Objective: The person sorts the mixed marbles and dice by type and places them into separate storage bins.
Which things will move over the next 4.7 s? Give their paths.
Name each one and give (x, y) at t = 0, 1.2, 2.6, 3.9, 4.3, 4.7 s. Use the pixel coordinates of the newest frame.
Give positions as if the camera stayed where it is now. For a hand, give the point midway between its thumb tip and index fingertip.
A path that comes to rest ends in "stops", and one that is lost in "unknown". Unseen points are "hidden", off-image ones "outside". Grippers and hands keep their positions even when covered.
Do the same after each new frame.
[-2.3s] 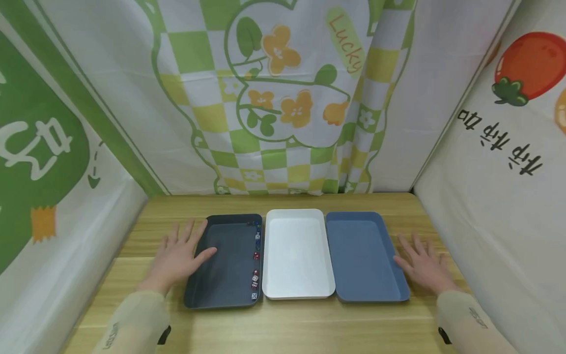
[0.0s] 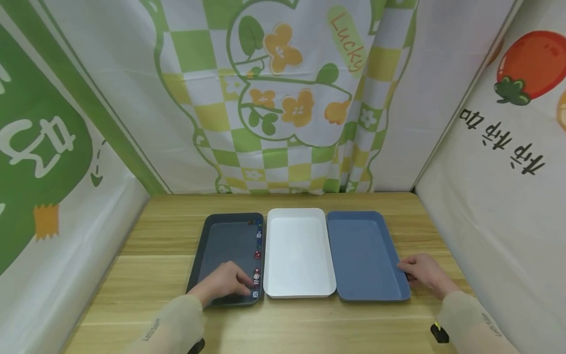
white die: (256, 294) (254, 289) (254, 288) (269, 229) (284, 221) (291, 225)
left hand: (245, 287) (248, 288) (247, 289) (265, 230) (278, 222) (285, 227)

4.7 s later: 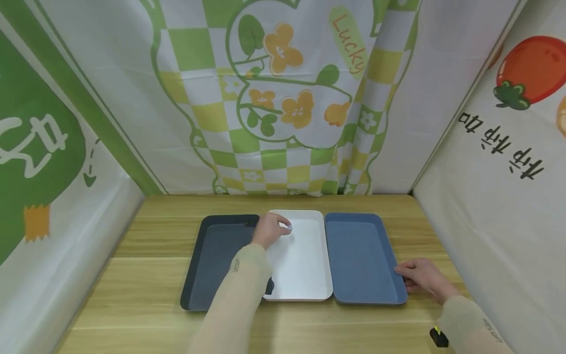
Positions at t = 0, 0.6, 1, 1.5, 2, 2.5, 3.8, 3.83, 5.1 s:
white die: (289, 227) (294, 241) stops
left hand: (283, 229) (287, 240) (286, 243) (285, 230) (265, 221) (238, 236) (243, 256) stops

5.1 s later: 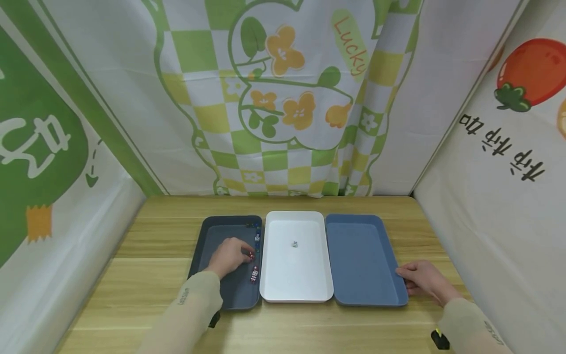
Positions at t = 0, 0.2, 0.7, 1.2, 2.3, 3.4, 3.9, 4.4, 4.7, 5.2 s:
red die: (251, 255) (249, 249) (256, 236) (274, 233) (283, 232) (291, 238) (291, 241) stops
left hand: (245, 255) (243, 251) (252, 238) (267, 235) (276, 235) (283, 239) (283, 242) (281, 243) (281, 240) (265, 232)

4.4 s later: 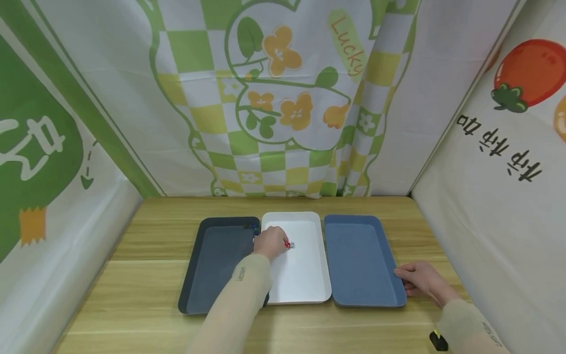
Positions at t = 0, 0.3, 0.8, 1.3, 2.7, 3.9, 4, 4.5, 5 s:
clear greenish marble: hidden hidden hidden (254, 252) (254, 249) (254, 242) (255, 238) (273, 225) (299, 223)
left hand: (279, 244) (279, 241) (263, 234) (244, 239) (248, 249) (248, 240) (249, 237) (266, 226) (292, 223)

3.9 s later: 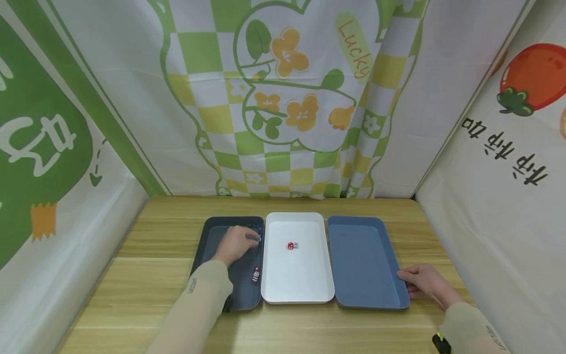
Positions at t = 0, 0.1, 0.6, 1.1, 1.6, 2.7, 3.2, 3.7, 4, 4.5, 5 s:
clear greenish marble: (258, 242) (259, 237) (277, 225) (303, 223) (320, 228) (353, 237) (362, 244) (356, 250) (355, 252) hidden hidden
left hand: (252, 240) (253, 237) (271, 226) (296, 223) (313, 227) (344, 237) (353, 243) (348, 249) (347, 251) (342, 248) (340, 247)

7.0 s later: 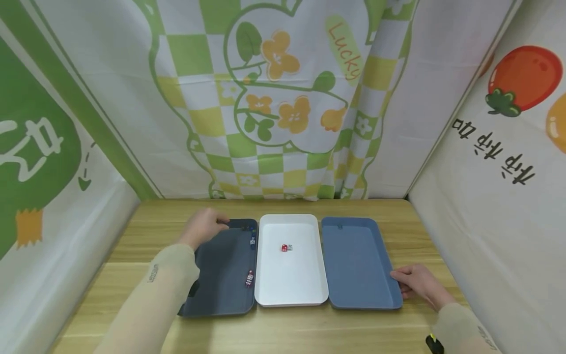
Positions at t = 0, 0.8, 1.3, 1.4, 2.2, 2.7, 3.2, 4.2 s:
blue glass marble: (252, 247) (252, 247) (252, 247) (252, 247) (252, 242) (264, 226) (302, 222) (348, 238)
left hand: (223, 224) (232, 243) (242, 246) (243, 246) (247, 245) (260, 226) (295, 223) (340, 237)

